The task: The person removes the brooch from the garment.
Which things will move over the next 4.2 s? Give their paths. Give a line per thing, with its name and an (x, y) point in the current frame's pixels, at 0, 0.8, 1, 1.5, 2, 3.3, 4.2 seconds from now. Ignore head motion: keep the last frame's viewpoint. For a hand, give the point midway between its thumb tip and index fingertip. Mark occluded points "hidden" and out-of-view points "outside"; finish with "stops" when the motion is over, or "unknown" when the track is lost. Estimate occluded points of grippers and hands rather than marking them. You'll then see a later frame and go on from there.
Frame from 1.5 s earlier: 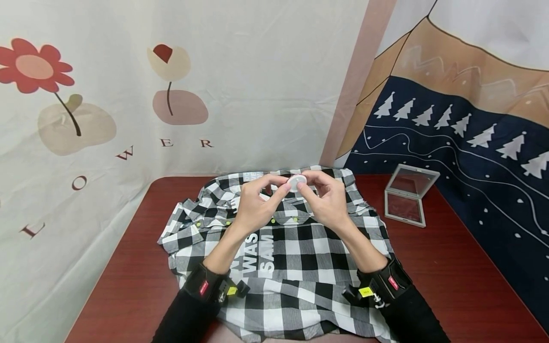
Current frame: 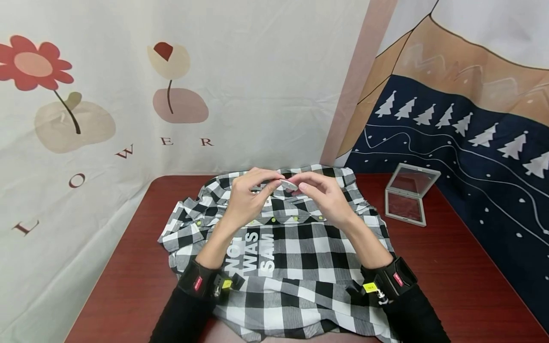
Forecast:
round red and white brooch: (289, 185) (289, 188) (289, 188) (292, 184) (294, 185) (334, 200) (368, 200)
left hand: (284, 181) (287, 185) (287, 185) (287, 182) (284, 183) (315, 202) (348, 207)
right hand: (296, 184) (294, 190) (294, 189) (296, 186) (294, 188) (335, 203) (370, 200)

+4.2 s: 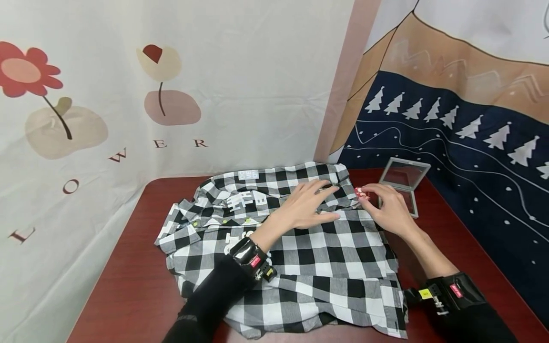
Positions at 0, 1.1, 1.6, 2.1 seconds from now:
round red and white brooch: (361, 194) (393, 195) stops
left hand: (341, 202) (362, 206) stops
right hand: (363, 195) (396, 195) stops

